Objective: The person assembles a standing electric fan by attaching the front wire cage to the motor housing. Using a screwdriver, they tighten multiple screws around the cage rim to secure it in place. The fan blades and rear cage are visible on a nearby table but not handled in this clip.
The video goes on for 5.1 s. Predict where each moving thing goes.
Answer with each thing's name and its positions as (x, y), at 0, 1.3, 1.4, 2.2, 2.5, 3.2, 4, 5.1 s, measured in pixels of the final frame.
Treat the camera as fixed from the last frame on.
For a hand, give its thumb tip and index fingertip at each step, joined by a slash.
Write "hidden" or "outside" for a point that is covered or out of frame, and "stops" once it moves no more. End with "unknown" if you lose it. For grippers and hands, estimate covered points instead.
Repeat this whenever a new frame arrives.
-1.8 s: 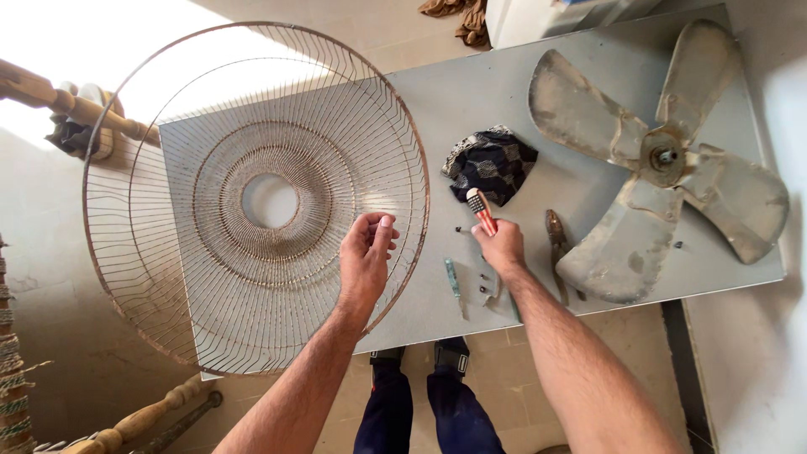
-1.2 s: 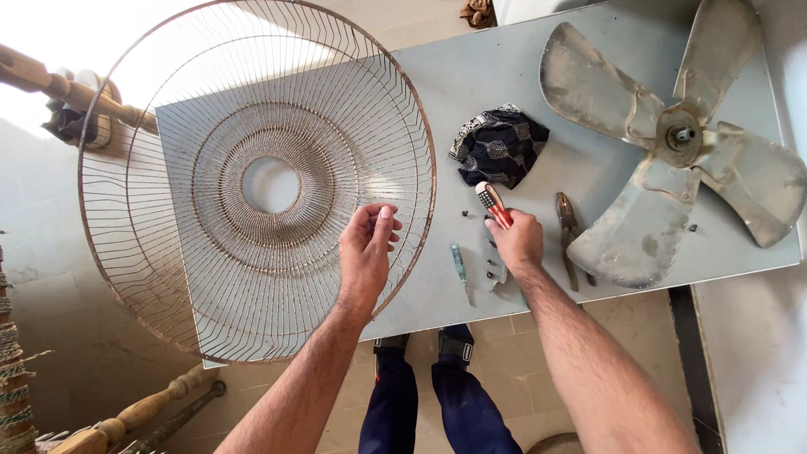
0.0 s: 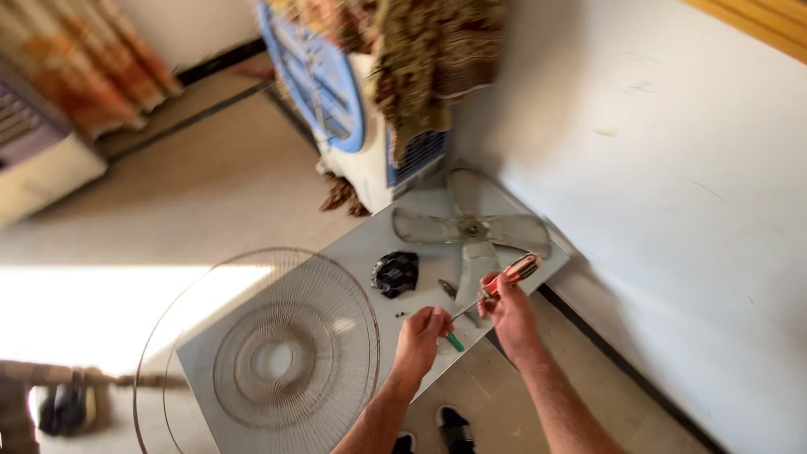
screwdriver with stars-and-stripes handle: (497, 284) outside outside outside outside outside outside outside
left hand: (441, 309)/(451, 321) outside outside outside outside outside outside outside
right hand: (504, 273)/(484, 281) outside outside outside outside outside outside outside

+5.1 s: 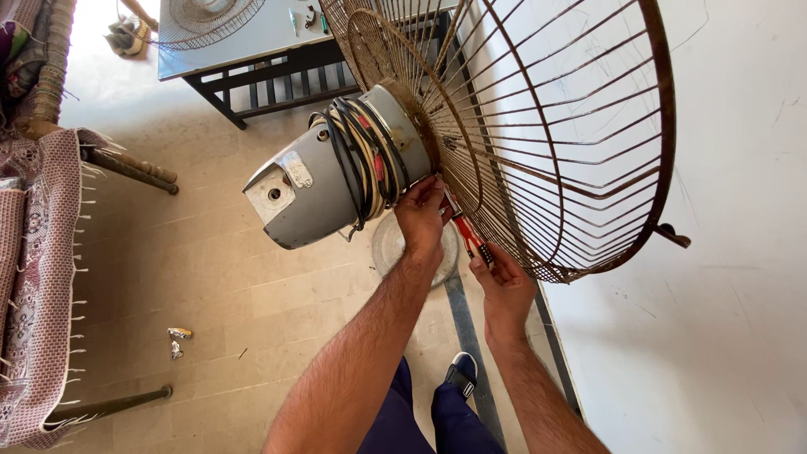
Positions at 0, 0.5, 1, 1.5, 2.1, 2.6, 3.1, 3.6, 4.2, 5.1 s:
left hand: (441, 182)/(440, 178) (440, 184)/(439, 178) (443, 184)/(441, 180) (442, 182)/(440, 178) (442, 183)/(443, 177) (441, 182)/(440, 177) (448, 186)/(442, 179) (447, 186)/(442, 178) (447, 184)/(443, 177) (462, 213)/(455, 206)
right hand: (474, 261)/(487, 243) (481, 260)/(483, 246) (474, 265)/(485, 246) (486, 250)/(473, 256) (474, 254)/(469, 250) (495, 245)/(479, 247) (493, 250)/(483, 244) (488, 252)/(482, 248) (487, 252)/(481, 246) (489, 245)/(475, 251)

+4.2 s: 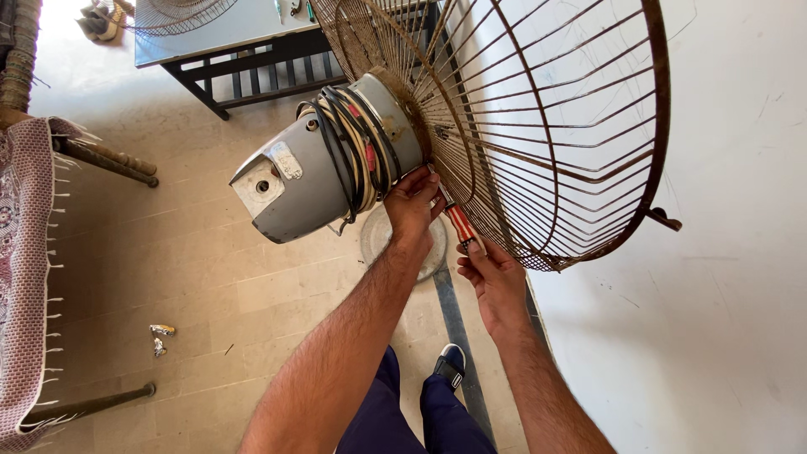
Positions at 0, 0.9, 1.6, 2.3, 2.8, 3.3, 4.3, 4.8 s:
left hand: (436, 177)/(431, 170) (451, 206)/(444, 199) (454, 210)/(444, 201) (451, 209)/(444, 200) (449, 207)/(443, 195) (439, 196)/(440, 192) (427, 176)/(430, 173) (428, 175)/(429, 173)

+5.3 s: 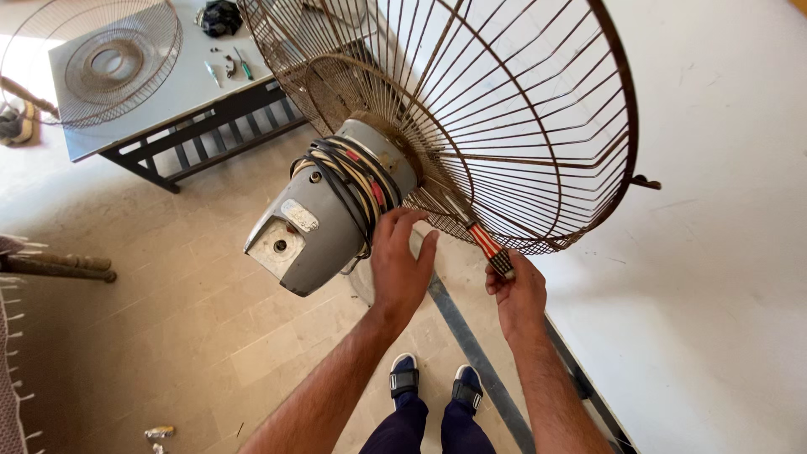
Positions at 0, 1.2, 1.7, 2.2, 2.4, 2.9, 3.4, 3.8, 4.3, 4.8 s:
screwdriver with stars-and-stripes handle: (479, 235) (394, 282) (340, 258) (316, 243) (321, 246) (323, 257) (314, 260) stops
grey pedestal fan with rusty rear cage: (368, 164) (383, 164) (387, 153) (397, 151) (399, 160) (400, 177) stops
left hand: (431, 236)/(423, 222) (330, 214)/(344, 137) (313, 177)/(346, 112) (311, 159)/(346, 95) (311, 160)/(336, 100) (295, 191)/(301, 184) (335, 232)/(352, 231) (345, 231)/(362, 226) stops
right hand: (515, 250)/(497, 255) (408, 321)/(396, 313) (322, 279)/(336, 273) (287, 262)/(313, 260) (287, 263)/(313, 263) (288, 265)/(317, 271) (281, 276)/(306, 279) (285, 278)/(308, 278) stops

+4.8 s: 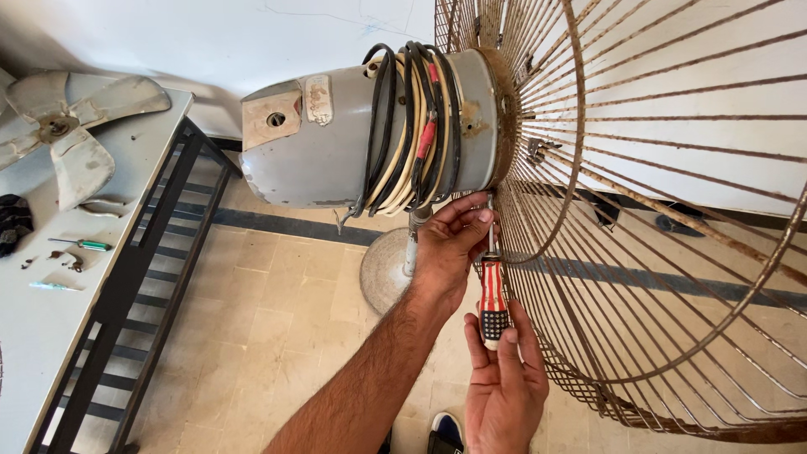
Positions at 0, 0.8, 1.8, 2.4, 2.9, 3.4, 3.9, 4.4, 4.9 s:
left hand: (489, 217)/(487, 199) (485, 215)/(485, 199) (486, 213)/(488, 201) (488, 214)/(488, 200) (489, 211)/(488, 200) (486, 208)/(489, 201) (480, 203)/(487, 200) stops
right hand: (514, 333)/(509, 304) (491, 334)/(502, 310) (514, 329)/(489, 313) (520, 329)/(494, 318) (525, 331)/(503, 295) (501, 325)/(503, 304) (512, 324)/(506, 308) stops

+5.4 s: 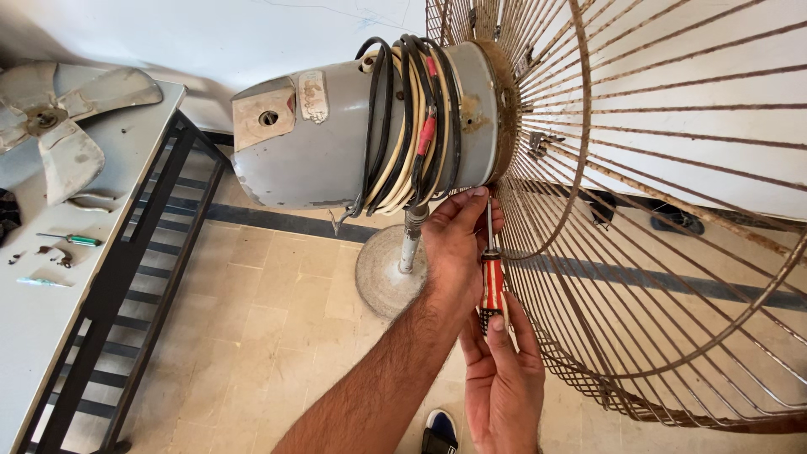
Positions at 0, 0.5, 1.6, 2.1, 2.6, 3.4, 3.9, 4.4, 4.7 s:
screwdriver with stars-and-stripes handle: (492, 272) (494, 272) (488, 286) (524, 321) (481, 280) (41, 306) outside (59, 249) (87, 256)
small dark screw: (488, 187) (488, 185) (477, 201) (442, 221) (407, 267) outside outside (38, 270) (74, 270)
left hand: (481, 195)/(487, 193) (485, 192)/(487, 193) (467, 202)/(476, 204) (427, 229)/(440, 226) (394, 264)/(403, 251) outside outside outside outside/(0, 292)
right hand: (498, 321)/(501, 296) (498, 322)/(505, 293) (491, 330)/(495, 305) (528, 353)/(503, 329) (435, 267)/(421, 268) outside outside (37, 268)/(45, 269) (74, 270)/(80, 267)

